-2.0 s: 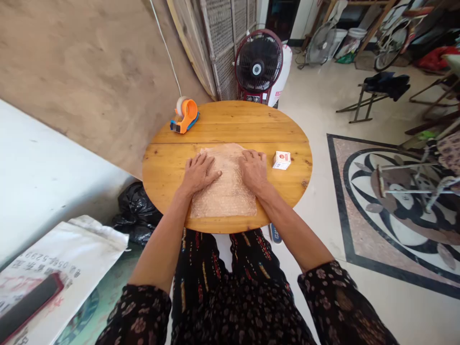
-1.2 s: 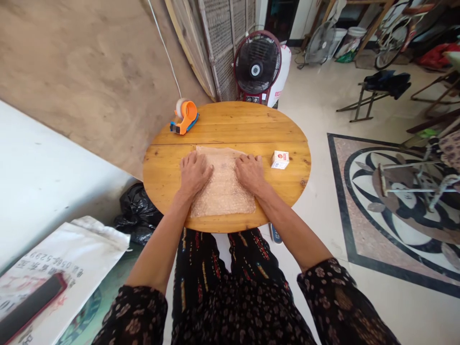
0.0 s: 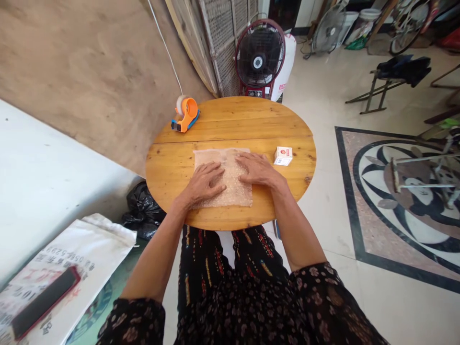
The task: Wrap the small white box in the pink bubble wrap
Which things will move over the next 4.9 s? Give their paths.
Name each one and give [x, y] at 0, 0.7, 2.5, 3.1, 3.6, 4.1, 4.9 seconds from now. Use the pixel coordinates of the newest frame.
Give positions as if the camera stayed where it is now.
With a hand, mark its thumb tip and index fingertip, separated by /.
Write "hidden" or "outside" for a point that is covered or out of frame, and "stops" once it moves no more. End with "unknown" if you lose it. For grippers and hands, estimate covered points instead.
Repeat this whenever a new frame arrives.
small white box: [283, 156] [283, 156] [203, 193] [223, 173] [220, 173] [222, 178] [221, 187]
pink bubble wrap sheet: [225, 177] [225, 177] [224, 176] [224, 176] [224, 176] [224, 176] [223, 189]
left hand: [224, 186]/[223, 171] [224, 201]/[229, 197] [225, 182]/[225, 160] [229, 188]/[221, 156] [219, 191]/[216, 161] [220, 196]/[218, 167] [218, 199]/[220, 182]
right hand: [241, 177]/[236, 160] [241, 170]/[236, 164] [211, 203]/[203, 182] [226, 180]/[219, 166] [226, 181]/[221, 161] [229, 183]/[223, 172] [229, 193]/[227, 185]

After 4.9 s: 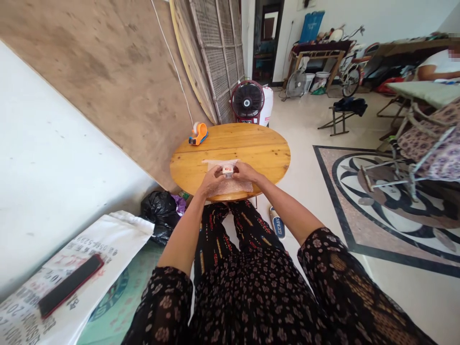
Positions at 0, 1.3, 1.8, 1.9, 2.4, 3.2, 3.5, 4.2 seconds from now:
pink bubble wrap sheet: [228, 179] [226, 170] stops
left hand: [227, 177]/[226, 168] [225, 167]/[227, 170] [228, 171]/[227, 166] [228, 170]/[228, 167] [224, 170]/[223, 172] stops
right hand: [233, 176]/[231, 172] [232, 171]/[229, 173] stops

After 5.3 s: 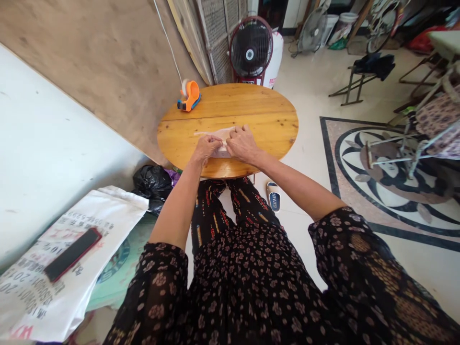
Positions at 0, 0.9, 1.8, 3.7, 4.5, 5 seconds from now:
left hand: [221, 144]/[222, 143] [208, 147]/[204, 151] [204, 149]/[201, 148] [214, 147]/[212, 147] [217, 142]/[216, 143] [215, 149]/[214, 147]

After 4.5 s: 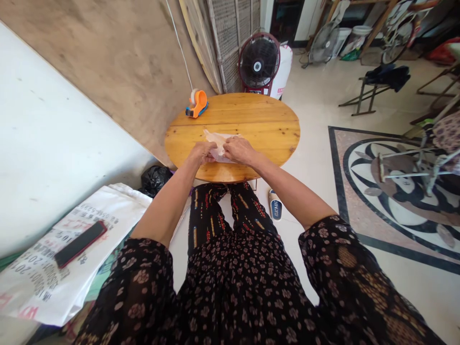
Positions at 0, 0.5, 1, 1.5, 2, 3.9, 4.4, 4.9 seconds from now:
pink bubble wrap sheet: [220, 147] [219, 148] [219, 148] [219, 148] [221, 146] [226, 144] [225, 143] [230, 147]
left hand: [218, 147]/[218, 148] [216, 154]/[215, 152] [214, 153]/[212, 153] [216, 153]/[213, 153] [219, 146]/[219, 149] [221, 153]/[226, 150] [223, 154]/[228, 154] [222, 154]/[229, 155]
right hand: [225, 153]/[225, 150] [225, 154]/[226, 150] [225, 153]/[226, 150] [225, 153]/[226, 150] [225, 153]/[226, 150] [228, 155]/[226, 151] [230, 154]/[227, 150] [238, 149]/[236, 149]

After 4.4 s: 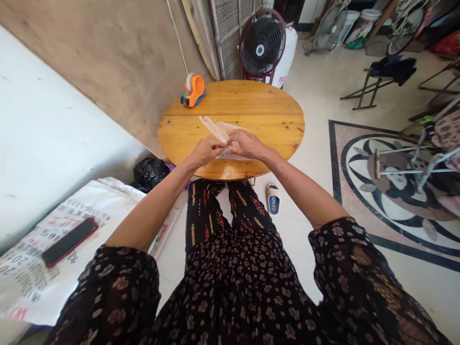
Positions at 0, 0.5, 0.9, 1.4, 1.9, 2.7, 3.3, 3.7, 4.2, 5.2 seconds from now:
pink bubble wrap sheet: [225, 137] [230, 142] [231, 141] [234, 145] [234, 144] [231, 140] [225, 131] [222, 132] [228, 136] [225, 137]
right hand: [230, 150]/[226, 145] [238, 145]/[236, 145] [240, 147]/[239, 146] [254, 154]/[254, 154] [246, 148]/[250, 151] [238, 135]/[243, 144] [226, 135]/[230, 138] [224, 129]/[230, 136] [232, 153]/[239, 153] [228, 144]/[224, 147]

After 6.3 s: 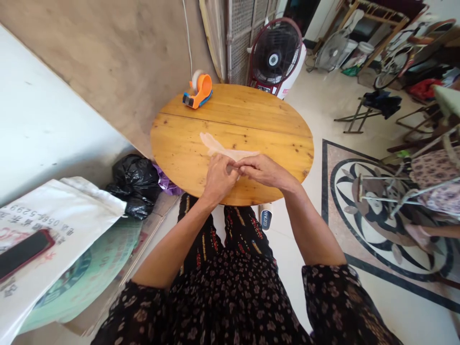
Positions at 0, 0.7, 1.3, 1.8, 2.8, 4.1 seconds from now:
pink bubble wrap sheet: [231, 154] [235, 148] [239, 146] [244, 151] stops
left hand: [233, 169]/[234, 167] [235, 167]/[234, 172] [236, 168]/[235, 173] [236, 170]/[235, 173] [243, 169]/[238, 170] [242, 170]/[235, 168]
right hand: [244, 170]/[231, 173] [246, 138]/[247, 143] [244, 142]/[240, 134] [246, 139]/[248, 139] [246, 137]/[248, 137] [262, 148]/[253, 147]

